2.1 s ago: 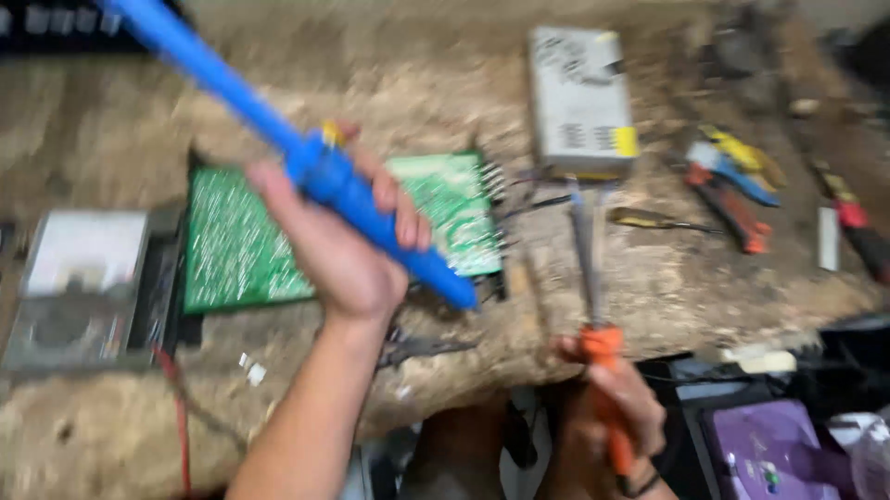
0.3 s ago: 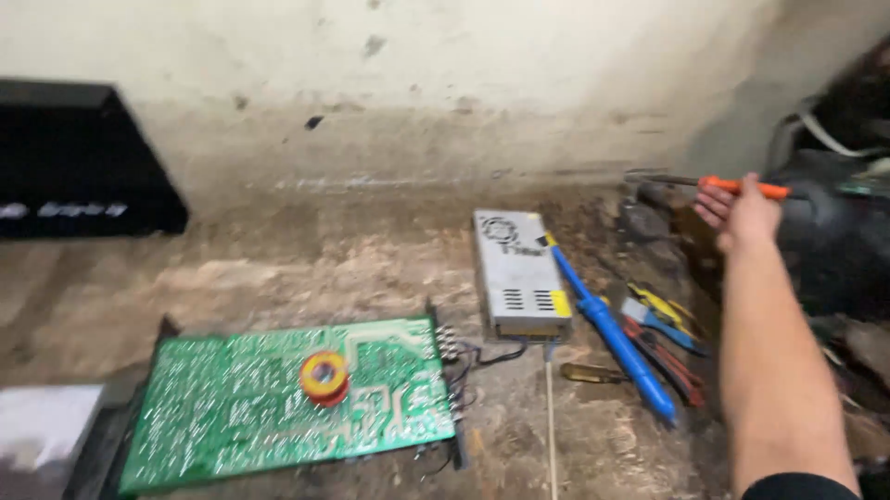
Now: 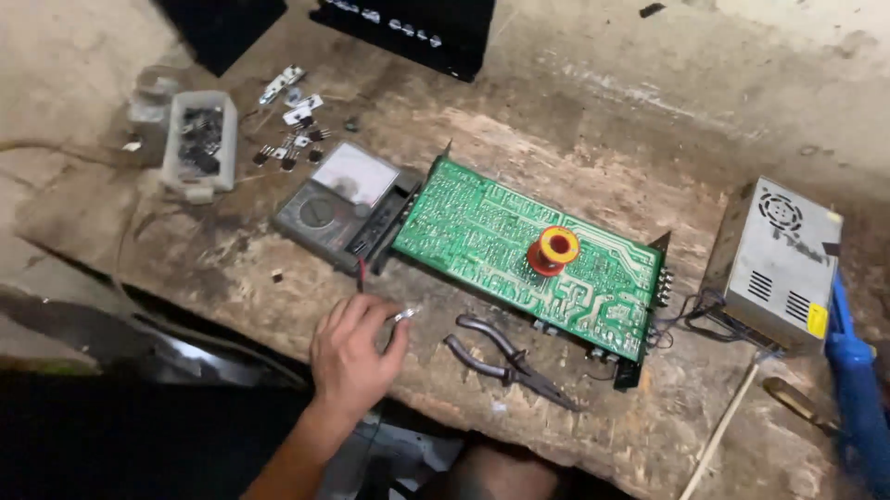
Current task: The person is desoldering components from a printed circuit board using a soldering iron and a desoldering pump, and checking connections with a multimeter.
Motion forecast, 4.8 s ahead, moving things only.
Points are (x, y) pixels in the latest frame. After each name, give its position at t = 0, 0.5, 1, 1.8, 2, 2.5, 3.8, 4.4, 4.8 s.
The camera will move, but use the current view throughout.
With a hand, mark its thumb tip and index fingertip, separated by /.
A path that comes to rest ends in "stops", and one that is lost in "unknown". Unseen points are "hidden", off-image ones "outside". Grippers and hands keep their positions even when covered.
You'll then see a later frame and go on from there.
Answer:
dark-handled long-nose pliers: (515, 367) (523, 361) (661, 479) outside outside outside outside (744, 422) (743, 430)
small three-legged transistor: (402, 315) (369, 394) (439, 486) outside outside (509, 465) (491, 423) (416, 337) (416, 337)
red multimeter probe lead: (362, 278) (362, 278) (362, 278) (362, 278) (362, 278) (362, 278) (362, 278) (362, 278) (326, 358)
left hand: (401, 320)/(399, 310) (351, 415)/(348, 401) outside outside outside outside/(501, 491) (475, 458)/(480, 451) (373, 351)/(372, 340) (317, 417)/(296, 387)
right hand: (827, 410)/(801, 391) (459, 402)/(492, 408) outside outside outside outside outside (712, 458)/(752, 449) (424, 415)/(434, 379)

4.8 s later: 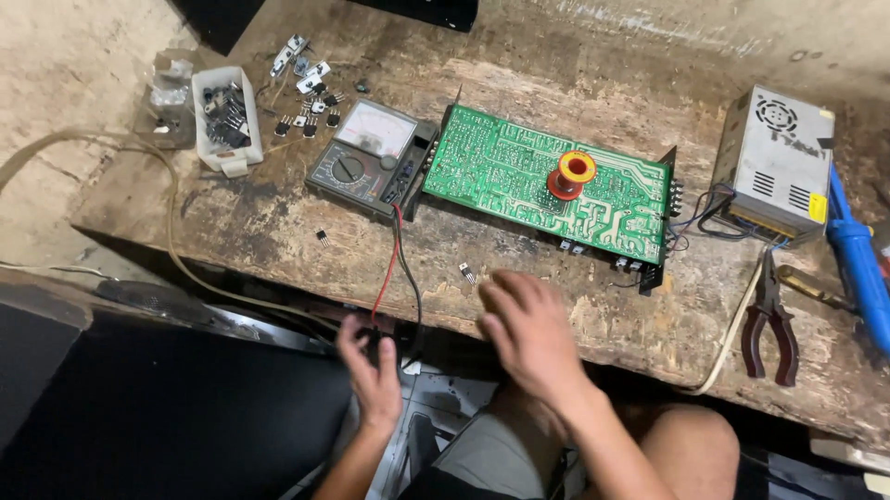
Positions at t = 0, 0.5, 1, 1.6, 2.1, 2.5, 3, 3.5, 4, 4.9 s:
red multimeter probe lead: (378, 303) (380, 328) (476, 391) (487, 466) (410, 273) (416, 276) stops
black multimeter probe lead: (414, 299) (398, 263) (526, 401) (636, 331) (516, 277) (499, 278) stops
left hand: (385, 345)/(360, 325) (397, 351)/(420, 377) (521, 426)/(528, 371) outside/(475, 466) (440, 270)/(437, 262) stops
right hand: (485, 319)/(489, 290) (443, 433)/(449, 427) (533, 410)/(501, 389) (629, 313)/(585, 323) (479, 269)/(476, 259) (470, 271)/(468, 264) stops

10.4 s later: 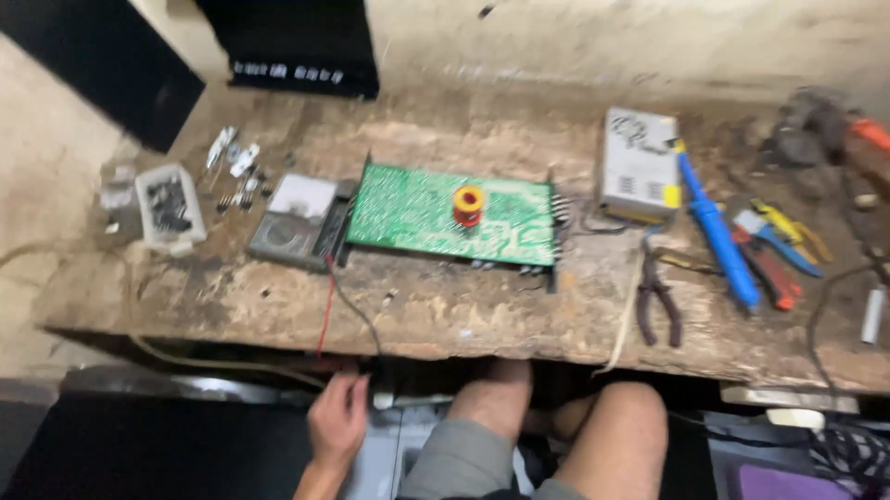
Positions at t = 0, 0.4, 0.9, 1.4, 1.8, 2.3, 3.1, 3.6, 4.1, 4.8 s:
small three-legged transistor: hidden (382, 298) (372, 307) (431, 298) (493, 288) (521, 323) (510, 345) (513, 344) (376, 320) (248, 297)
orange and black cutters: (768, 269) (768, 269) (768, 269) (768, 269) (766, 264) (605, 376) (533, 376) (527, 367) (638, 321) (722, 283)
left hand: (361, 385)/(362, 388) (380, 301)/(370, 287) (380, 304)/(370, 305) (495, 288)/(497, 272) (489, 292)/(486, 283) (521, 311)/(506, 296) (505, 327)/(489, 313) (504, 325)/(484, 313) (255, 290)/(250, 285) (232, 315)/(212, 314)
right hand: outside/(880, 390) (663, 324)/(660, 314) (645, 317)/(651, 310) (792, 290)/(798, 282) (762, 284)/(795, 271) (575, 381)/(594, 350) (526, 393)/(532, 352) (527, 387)/(516, 356) (638, 340)/(627, 347) (742, 260)/(750, 245)

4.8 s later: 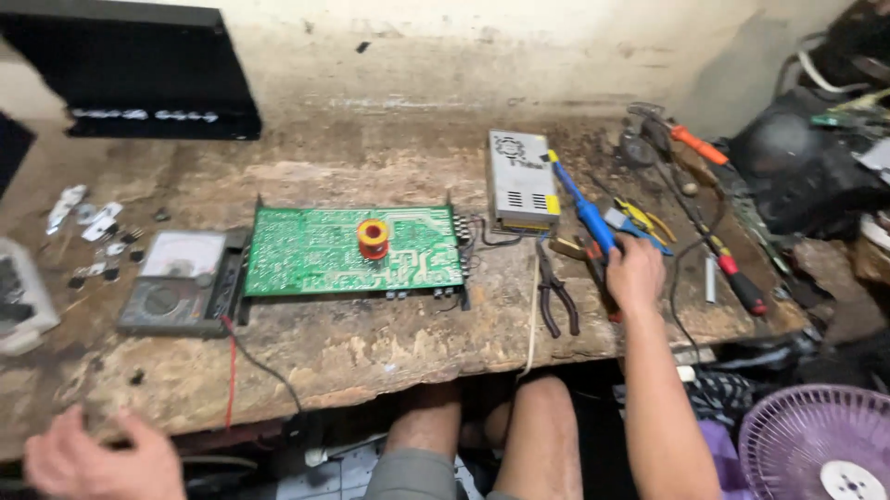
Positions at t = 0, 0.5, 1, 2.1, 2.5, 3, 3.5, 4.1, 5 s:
blue desoldering pump: (591, 218) (636, 172) (378, 396) (274, 438) (270, 357) (319, 294) (284, 240) (366, 177) (383, 176)
orange soldering iron: (684, 136) (684, 136) (684, 136) (684, 136) (688, 123) (694, 128) (690, 151) (465, 326) (454, 323)
left hand: (114, 401)/(87, 405) (181, 440)/(130, 424) (412, 419)/(403, 387) (245, 451)/(282, 410) (306, 353)/(274, 339) (363, 289)/(347, 262) (310, 230)/(304, 199) (356, 161)/(372, 144) (381, 167)/(391, 149)
right hand: (617, 250)/(621, 237) (649, 225)/(653, 216) (383, 474)/(381, 439) (718, 153)/(689, 156) (732, 121)/(706, 132) (722, 142)/(693, 143) (722, 173)/(722, 171) (488, 373)/(494, 361) (468, 377)/(473, 356)

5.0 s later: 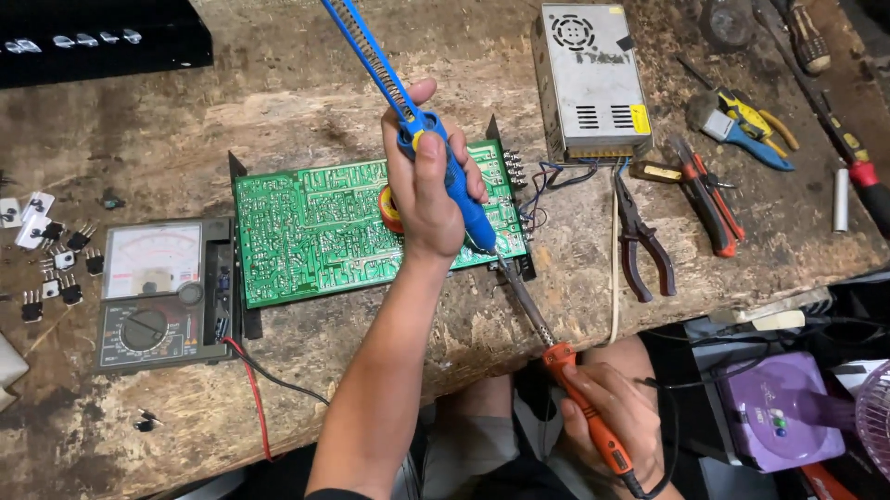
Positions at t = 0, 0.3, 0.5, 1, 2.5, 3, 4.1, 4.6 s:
blue desoldering pump: (421, 136) (433, 139) (444, 144) (441, 145) (509, 176) (424, 361) (444, 237) (363, 155)
orange soldering iron: (560, 361) (564, 361) (565, 358) (565, 356) (563, 354) (774, 438) (654, 410) (572, 366)
left hand: (427, 136)/(432, 93) (440, 142)/(442, 98) (460, 155)/(450, 103) (456, 154)/(448, 103) (543, 198)/(503, 145) (515, 401)/(489, 333) (429, 266)/(475, 210) (336, 167)/(369, 108)
right hand: (569, 404)/(571, 375) (571, 402)/(571, 375) (573, 401)/(572, 371) (569, 399)/(570, 369) (567, 399)/(567, 367) (735, 417)/(748, 409) (645, 435)/(651, 386) (592, 414)/(590, 380)

